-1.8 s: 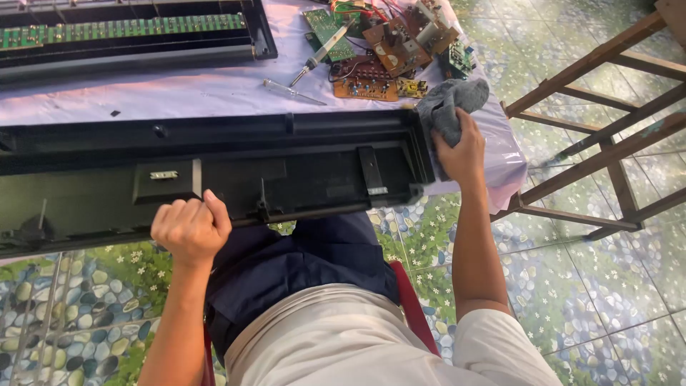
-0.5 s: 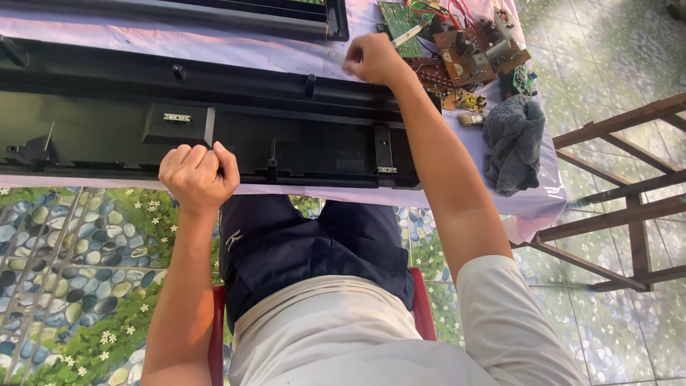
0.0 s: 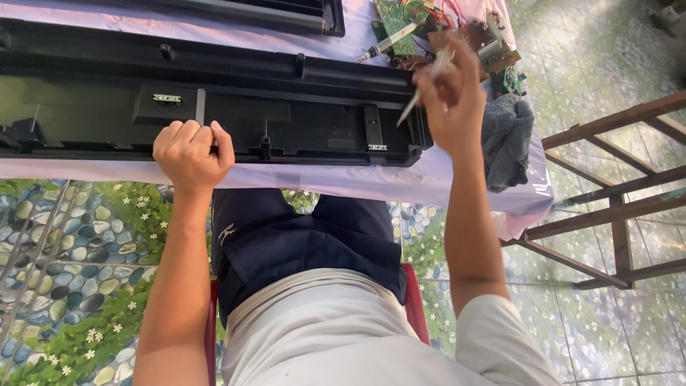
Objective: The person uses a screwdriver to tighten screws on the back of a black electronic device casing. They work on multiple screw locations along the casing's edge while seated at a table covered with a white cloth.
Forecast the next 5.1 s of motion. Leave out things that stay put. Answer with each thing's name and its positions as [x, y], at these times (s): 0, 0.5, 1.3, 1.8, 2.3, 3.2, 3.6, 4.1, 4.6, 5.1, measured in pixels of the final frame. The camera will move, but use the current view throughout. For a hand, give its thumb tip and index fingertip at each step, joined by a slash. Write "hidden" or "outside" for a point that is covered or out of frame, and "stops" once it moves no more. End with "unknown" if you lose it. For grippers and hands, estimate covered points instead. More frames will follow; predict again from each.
long black plastic casing: [196, 102] [195, 105] [192, 104] [192, 104] [192, 102] [188, 105] [188, 106] [184, 105] [182, 103] [193, 93]
clear-handled screwdriver: [424, 86] [415, 123] [411, 133] [409, 132] [408, 125] [396, 127] [391, 132] [388, 137] [392, 138] [398, 129]
left hand: [211, 123]/[208, 152] [205, 124]/[209, 156] [204, 124]/[212, 154] [204, 124]/[212, 154] [204, 123]/[212, 152] [205, 123]/[212, 152] [204, 125]/[212, 154] [203, 125]/[210, 153] [215, 115]/[220, 145] [334, 50]/[320, 35]
right hand: [424, 77]/[446, 40] [410, 120]/[434, 95] [411, 126]/[443, 108] [405, 126]/[433, 108] [400, 115]/[425, 93] [425, 83]/[407, 103] [428, 80]/[405, 104] [428, 83]/[412, 115] [421, 82]/[411, 114] [416, 76]/[409, 111]

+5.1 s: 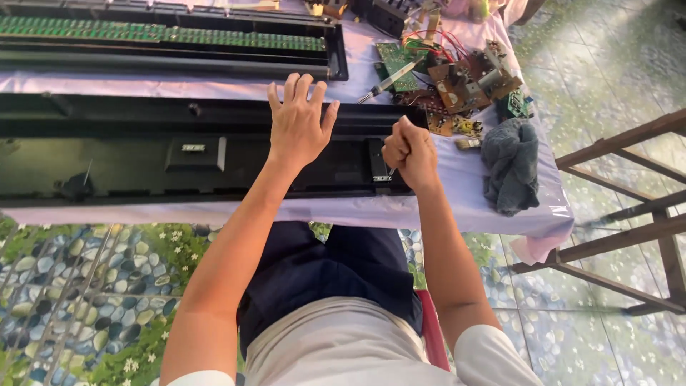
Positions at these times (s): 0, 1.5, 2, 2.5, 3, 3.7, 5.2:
long black plastic casing: [214, 148] [228, 120] [222, 122] [215, 114] [218, 114] [216, 114] [222, 106]
clear-handled screwdriver: [394, 167] [390, 133] hidden hidden hidden hidden hidden
left hand: [334, 101]/[322, 89] [350, 96]/[342, 93] [348, 97]/[340, 93] [336, 62]/[321, 72] [338, 74]/[323, 87] stops
right hand: [410, 117]/[408, 148] [408, 115]/[415, 147] [375, 116]/[391, 142] [407, 94]/[399, 124] [414, 91]/[395, 106] [393, 91]/[395, 124] [390, 98]/[400, 129]

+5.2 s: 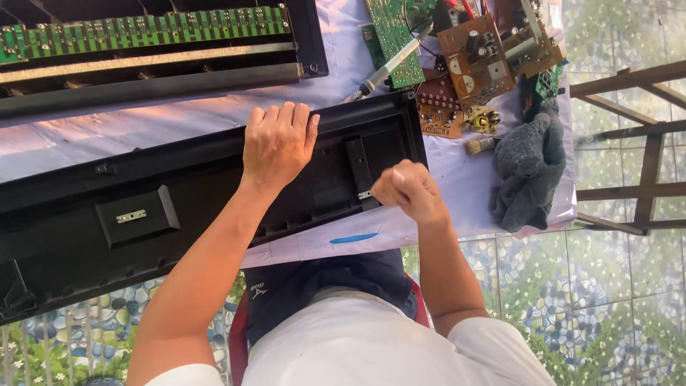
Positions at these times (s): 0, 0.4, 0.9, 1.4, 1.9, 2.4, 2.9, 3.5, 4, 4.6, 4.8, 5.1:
clear-handled screwdriver: hidden hidden [389, 186] [391, 186] [395, 189] [390, 186] [392, 188] [399, 180] [401, 183] [388, 196] [394, 190] [427, 170]
right hand: [396, 172]/[408, 205] [388, 175]/[406, 207] [396, 149]/[387, 185] [393, 181]/[401, 171] [393, 192]/[397, 181] [374, 189]/[381, 186] [389, 177]/[391, 180] [390, 170]/[409, 163] [392, 181]/[404, 173] [385, 203]/[386, 191] [391, 199]/[389, 185] [420, 171]/[430, 157]

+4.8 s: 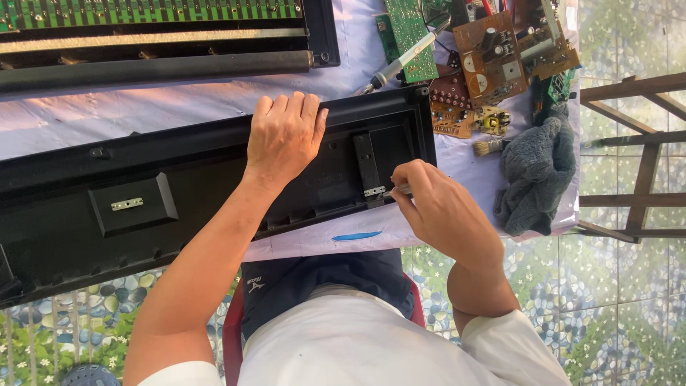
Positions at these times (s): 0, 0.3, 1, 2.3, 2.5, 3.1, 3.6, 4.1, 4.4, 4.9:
long black plastic casing: [168, 193] [169, 193] [170, 193] [179, 183] [176, 184] stops
clear-handled screwdriver: [402, 190] [439, 171] [464, 156] [441, 165] [425, 165] [398, 182] stops
right hand: [398, 198]/[398, 184] [432, 171]/[443, 158] [467, 150]/[483, 153] [431, 155]/[428, 158] [413, 155]/[411, 162] [402, 173]/[407, 177] [395, 176]/[402, 181] stops

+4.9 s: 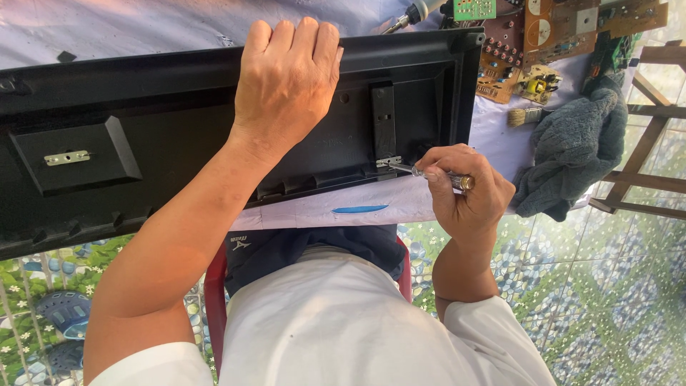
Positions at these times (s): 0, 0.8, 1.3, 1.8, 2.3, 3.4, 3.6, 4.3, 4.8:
long black plastic casing: [126, 145] [125, 144] [127, 143] [126, 143] [126, 145] [145, 154] [145, 155] [135, 157] [124, 161]
clear-handled screwdriver: [432, 175] [465, 164] [454, 151] [433, 144] [446, 151] [567, 123] [568, 163] [431, 199] [422, 204]
left hand: [335, 40]/[315, 52] [335, 37]/[313, 54] [337, 38]/[314, 52] [337, 36]/[316, 51] [337, 39]/[318, 48] [338, 66]/[316, 79] [336, 65]/[315, 78] [336, 63]/[317, 74] [336, 58]/[321, 75]
right hand: [432, 166]/[439, 170] [481, 148]/[479, 154] [427, 139]/[435, 133] [415, 149]/[419, 135] [426, 147]/[417, 140] [569, 121]/[556, 111] [602, 166]/[580, 154] [432, 200]/[432, 195] [416, 191]/[422, 196]

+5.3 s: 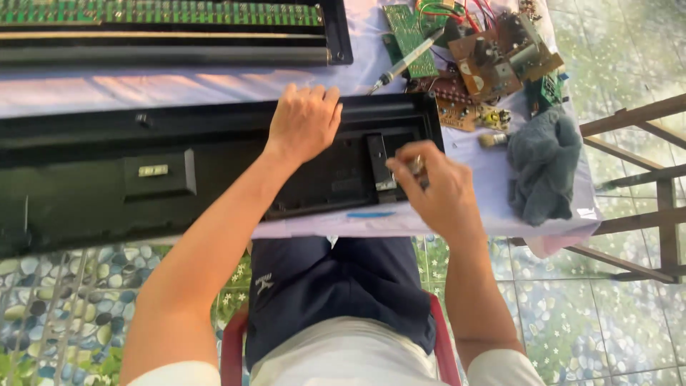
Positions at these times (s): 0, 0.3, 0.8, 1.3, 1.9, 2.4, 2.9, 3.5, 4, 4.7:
long black plastic casing: [188, 166] [192, 163] [199, 179] [193, 170] [153, 195] [151, 192] stops
clear-handled screwdriver: [406, 172] [400, 181] [395, 193] [397, 199] [386, 197] [383, 202] [386, 199] [384, 202] [384, 201] [393, 182]
left hand: [341, 107]/[330, 105] [341, 107]/[330, 101] [339, 120]/[329, 110] [331, 116]/[329, 105] [376, 223]/[367, 194] [375, 203]/[373, 195] stops
right hand: [393, 163]/[402, 160] [397, 154]/[396, 163] [408, 142]/[400, 170] [429, 148]/[406, 171] [407, 145]/[401, 178] [402, 144]/[401, 179] [405, 137]/[392, 177] [416, 142]/[404, 180] [398, 145]/[403, 183] [389, 181]/[396, 161]

